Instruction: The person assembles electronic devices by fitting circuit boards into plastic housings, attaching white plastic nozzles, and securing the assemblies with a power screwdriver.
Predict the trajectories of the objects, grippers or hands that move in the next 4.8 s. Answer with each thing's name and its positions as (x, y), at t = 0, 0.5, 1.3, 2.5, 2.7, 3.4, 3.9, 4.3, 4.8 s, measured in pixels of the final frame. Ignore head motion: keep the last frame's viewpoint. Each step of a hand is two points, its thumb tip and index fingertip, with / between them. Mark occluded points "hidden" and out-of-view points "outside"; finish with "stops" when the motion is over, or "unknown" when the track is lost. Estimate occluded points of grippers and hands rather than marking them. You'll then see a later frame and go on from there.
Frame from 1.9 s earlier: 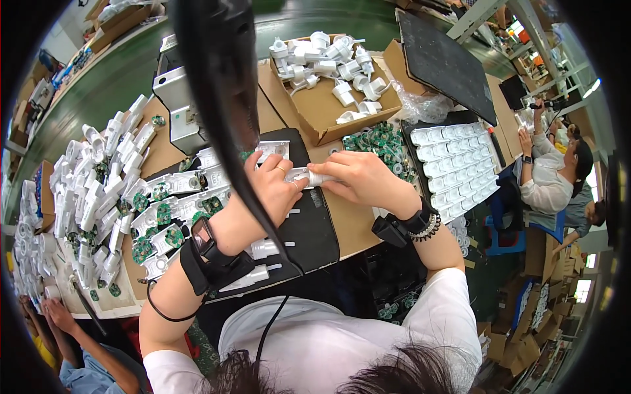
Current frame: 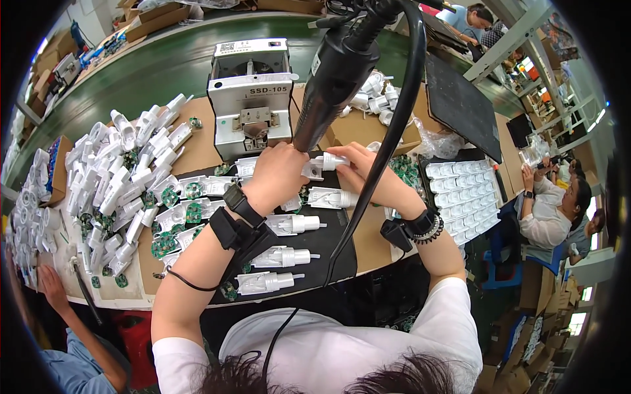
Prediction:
white plastic nozzle: hidden hidden hidden (390, 114) (379, 201) (342, 238) (368, 206) (371, 203) (368, 222)
white housing with circuit board: (291, 202) (291, 202) (291, 202) (291, 202) (291, 202) (291, 202) (284, 189) (280, 198) (347, 250)
left hand: (303, 180)/(302, 167) (303, 181)/(303, 163) (309, 186)/(315, 174) (250, 194)/(255, 166) (246, 213)/(253, 194) (268, 195)/(279, 190) (262, 196)/(268, 190) (254, 209)/(260, 201) (317, 250)/(323, 247)
right hand: (340, 168)/(332, 151) (342, 170)/(332, 155) (336, 176)/(329, 164) (389, 128)/(382, 106) (383, 209)/(369, 184) (342, 250)/(336, 227) (361, 218)/(362, 192) (365, 212)/(363, 189) (359, 237)/(346, 225)

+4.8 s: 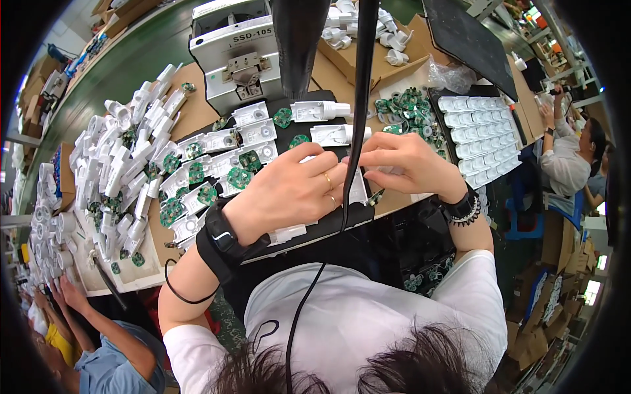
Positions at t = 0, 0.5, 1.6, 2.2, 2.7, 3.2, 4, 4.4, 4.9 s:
white plastic nozzle: (379, 158) (378, 178) (372, 188) stops
white housing with circuit board: (356, 187) (354, 188) (353, 189) (348, 188) (347, 188) (341, 190) stops
white plastic nozzle: hidden hidden hidden hidden hidden (385, 58) (350, 131) (320, 165) (320, 155)
left hand: (325, 193)/(330, 188) (337, 190)/(333, 179) (345, 207)/(340, 186) (344, 207)/(348, 185) (338, 208)/(348, 189) (293, 212)/(302, 191) (253, 170)/(249, 157) (266, 188)/(258, 179) (261, 166)/(254, 152)
right hand: (370, 175)/(354, 162) (373, 193)/(368, 186) (372, 201)/(360, 175) (374, 197)/(357, 176) (401, 61)/(394, 40) (385, 63)/(391, 49) (350, 154)/(337, 124) (323, 182)/(312, 159) (327, 170)/(319, 146)

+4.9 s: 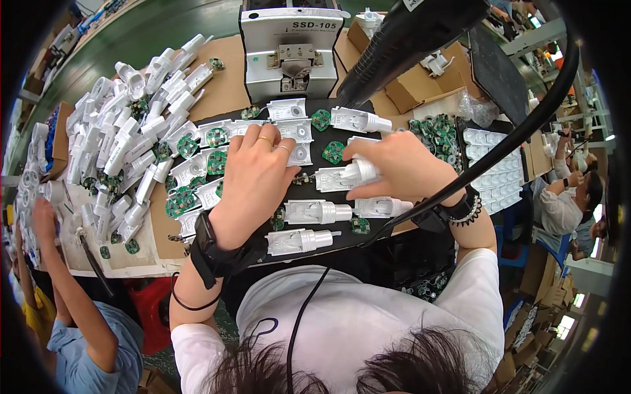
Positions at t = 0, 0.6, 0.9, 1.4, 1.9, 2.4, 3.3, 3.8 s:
white plastic nozzle: (362, 169) (326, 145) (325, 157) (325, 148) (313, 150) (322, 151) stops
white plastic nozzle: hidden hidden hidden hidden hidden hidden (433, 73) (362, 139)
left hand: (291, 166)/(287, 150) (292, 168)/(293, 146) (292, 168)/(293, 147) (291, 168)/(293, 147) (289, 168)/(296, 152) (279, 174)/(293, 159) (277, 168)/(288, 152) (274, 149)/(284, 126)
right hand: (359, 183)/(354, 157) (338, 153)/(321, 128) (338, 168)/(321, 146) (343, 158)/(325, 139) (336, 156)/(320, 140) (394, 110)/(386, 103) (431, 82)/(436, 76) (368, 153)/(354, 121)

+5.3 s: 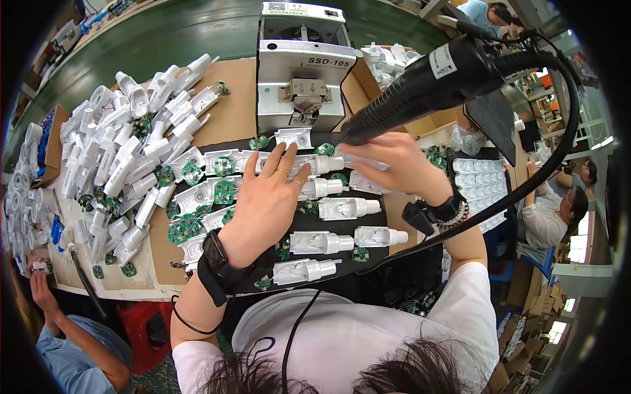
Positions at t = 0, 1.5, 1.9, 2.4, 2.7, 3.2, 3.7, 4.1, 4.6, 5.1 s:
white plastic nozzle: hidden (418, 108) (428, 156) (355, 217) (319, 215) (313, 205) (327, 205) (314, 210) (300, 215) (291, 217)
left hand: (285, 192)/(302, 166) (277, 190)/(282, 160) (271, 194)/(278, 164) (233, 205)/(240, 182) (246, 235)/(246, 220) (262, 219)/(259, 205) (275, 210)/(266, 199) (278, 200)/(271, 188) (267, 226)/(262, 202) (265, 227)/(258, 211)
right hand: (356, 165)/(343, 150) (415, 105)/(419, 94) (429, 156)/(422, 140) (365, 214)/(355, 188) (339, 213)/(329, 189) (333, 205)/(318, 182) (343, 205)/(328, 182) unknown

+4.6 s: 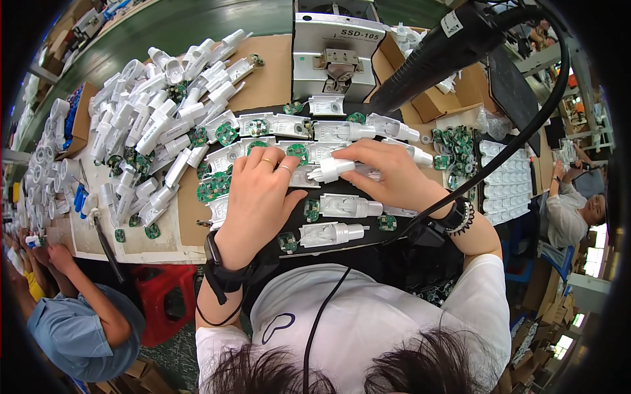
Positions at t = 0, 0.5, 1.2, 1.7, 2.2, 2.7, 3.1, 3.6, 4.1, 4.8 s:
white plastic nozzle: (334, 169) (329, 173) (323, 176) (329, 173) (331, 172) (340, 177) (337, 177) stops
white housing with circuit board: (303, 176) (302, 178) (305, 178) (322, 171) (324, 169) (333, 167) (320, 171) (300, 178) stops
left hand: (298, 188)/(296, 162) (296, 190)/(290, 172) (293, 197)/(290, 192) (322, 190)/(318, 182) (323, 190)/(318, 182) (321, 188)/(318, 183) (306, 197)/(299, 190) (228, 221)/(226, 221) (303, 224)/(296, 222) (340, 268)/(328, 265)
right hand: (347, 178)/(338, 157) (339, 181)/(330, 166) (345, 184)/(332, 172) (354, 176)/(341, 163) (353, 176)/(337, 160) (378, 163)/(362, 143) (435, 126)/(428, 110) (451, 105)/(486, 79) (456, 117)/(470, 96) (463, 159)/(472, 137)

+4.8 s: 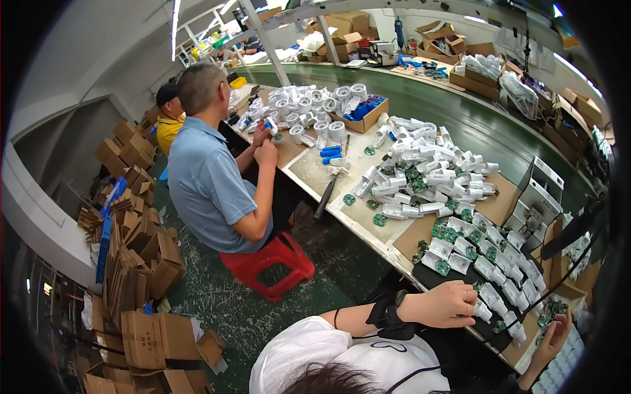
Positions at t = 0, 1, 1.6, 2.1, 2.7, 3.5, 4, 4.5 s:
black power screwdriver: (574, 232) (574, 232) (586, 248) (569, 201) (571, 259) (526, 292) (524, 292) (550, 282)
white housing assembly with nozzle: (481, 310) (481, 310) (481, 310) (474, 308) (474, 308) (468, 304) (467, 304) (475, 309)
left hand: (469, 321)/(465, 315) (446, 303)/(443, 308) (447, 302)/(447, 311) (453, 322)/(470, 313) (450, 315)/(471, 311) (456, 317)/(467, 313) stops
right hand: (555, 325)/(568, 310) (577, 255)/(596, 239) (568, 242)/(578, 221) (554, 187)/(561, 181) (555, 245)/(575, 212) (494, 289)/(515, 269) (492, 285)/(511, 272) (539, 276)/(557, 244)

